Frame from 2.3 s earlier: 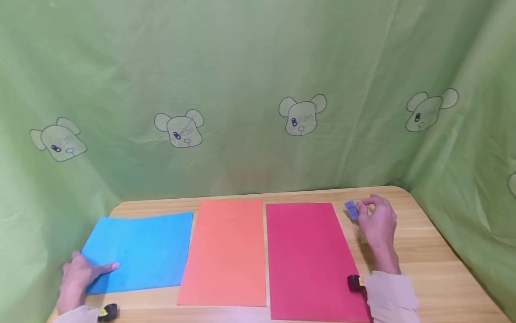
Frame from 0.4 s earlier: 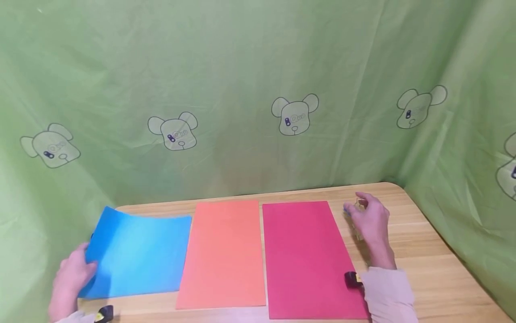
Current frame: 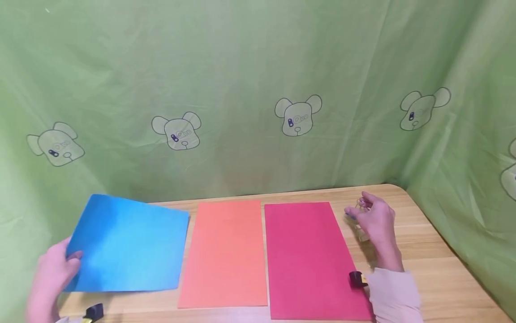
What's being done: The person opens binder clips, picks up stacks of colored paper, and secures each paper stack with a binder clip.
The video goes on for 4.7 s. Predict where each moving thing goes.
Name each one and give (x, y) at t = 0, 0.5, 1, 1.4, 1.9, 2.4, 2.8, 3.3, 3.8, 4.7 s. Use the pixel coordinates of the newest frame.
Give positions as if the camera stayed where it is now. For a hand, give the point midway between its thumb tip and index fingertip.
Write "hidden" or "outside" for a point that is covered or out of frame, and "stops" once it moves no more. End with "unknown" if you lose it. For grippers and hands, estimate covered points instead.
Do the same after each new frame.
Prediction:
blue paper stack: (129, 246) (125, 231) (141, 216) (141, 215) (138, 207) (151, 203) (166, 199) (185, 207) (194, 202) (205, 204)
blue binder clip: (352, 214) (352, 211) (352, 204) (353, 203) (351, 202) (351, 203) (351, 203) (349, 199) (346, 199) (342, 201)
left hand: (97, 242) (92, 233) (113, 231) (116, 230) (115, 225) (135, 218) (151, 214) (163, 219) (174, 215) (184, 215)

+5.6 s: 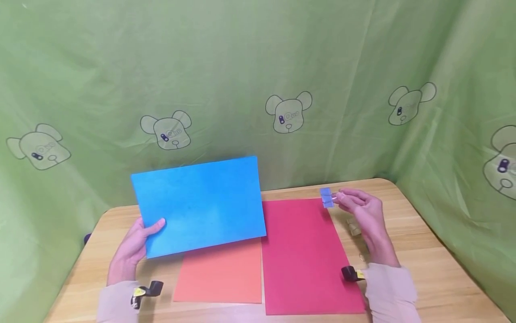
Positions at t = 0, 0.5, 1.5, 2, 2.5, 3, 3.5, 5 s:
blue paper stack: (202, 205) (202, 206) (211, 207) (213, 208) (215, 208) (218, 210) (221, 211) (232, 213)
blue binder clip: (327, 197) (323, 197) (312, 198) (308, 201) (301, 202) (299, 203) (296, 204) (293, 202)
left hand: (180, 215) (182, 215) (189, 217) (191, 217) (192, 217) (195, 219) (198, 219) (208, 218)
right hand: (350, 192) (347, 192) (335, 193) (330, 194) (324, 195) (321, 195) (319, 196) (314, 194)

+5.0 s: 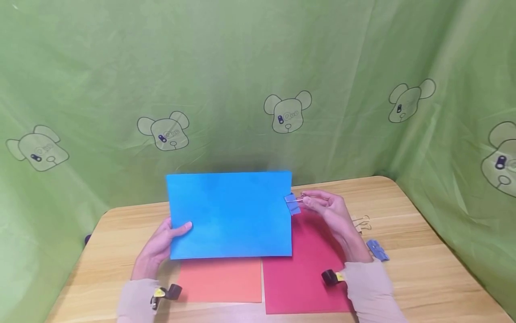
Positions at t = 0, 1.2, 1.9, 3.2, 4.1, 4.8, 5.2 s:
blue paper stack: (231, 214) (236, 215) (238, 210) (240, 218) (242, 236) (246, 246) (242, 247)
left hand: (206, 220) (214, 221) (214, 220) (213, 223) (206, 236) (218, 237) (216, 233)

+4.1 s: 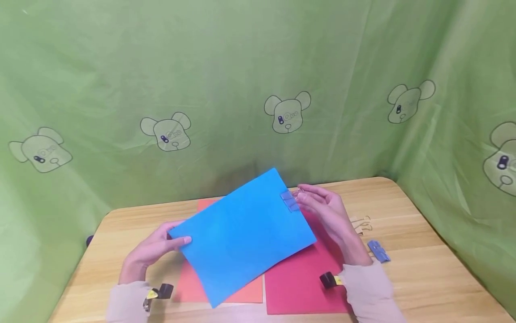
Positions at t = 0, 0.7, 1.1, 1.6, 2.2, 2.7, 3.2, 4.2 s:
blue paper stack: (243, 234) (247, 244) (243, 245) (230, 235) (201, 220) (174, 220) (158, 226) (135, 237)
blue binder clip: (289, 201) (287, 204) (286, 205) (268, 190) (229, 171) (201, 171) (186, 175) (163, 187)
left hand: (208, 234) (220, 235) (217, 231) (202, 226) (172, 220) (147, 226) (132, 233) (105, 246)
right hand: (312, 190) (308, 192) (305, 195) (311, 197) (351, 204) (364, 217) stops

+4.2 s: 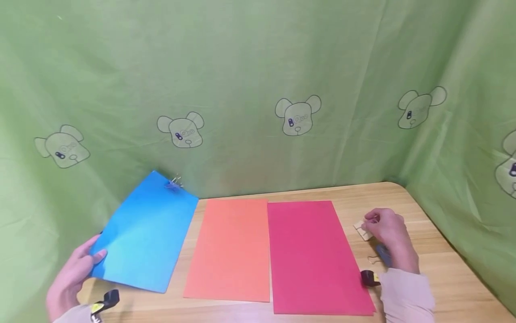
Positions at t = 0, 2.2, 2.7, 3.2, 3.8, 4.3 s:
blue paper stack: (146, 233) hidden (146, 255) stops
blue binder clip: (174, 186) hidden (167, 208) stops
right hand: (375, 222) (382, 221) (382, 221) (382, 218) stops

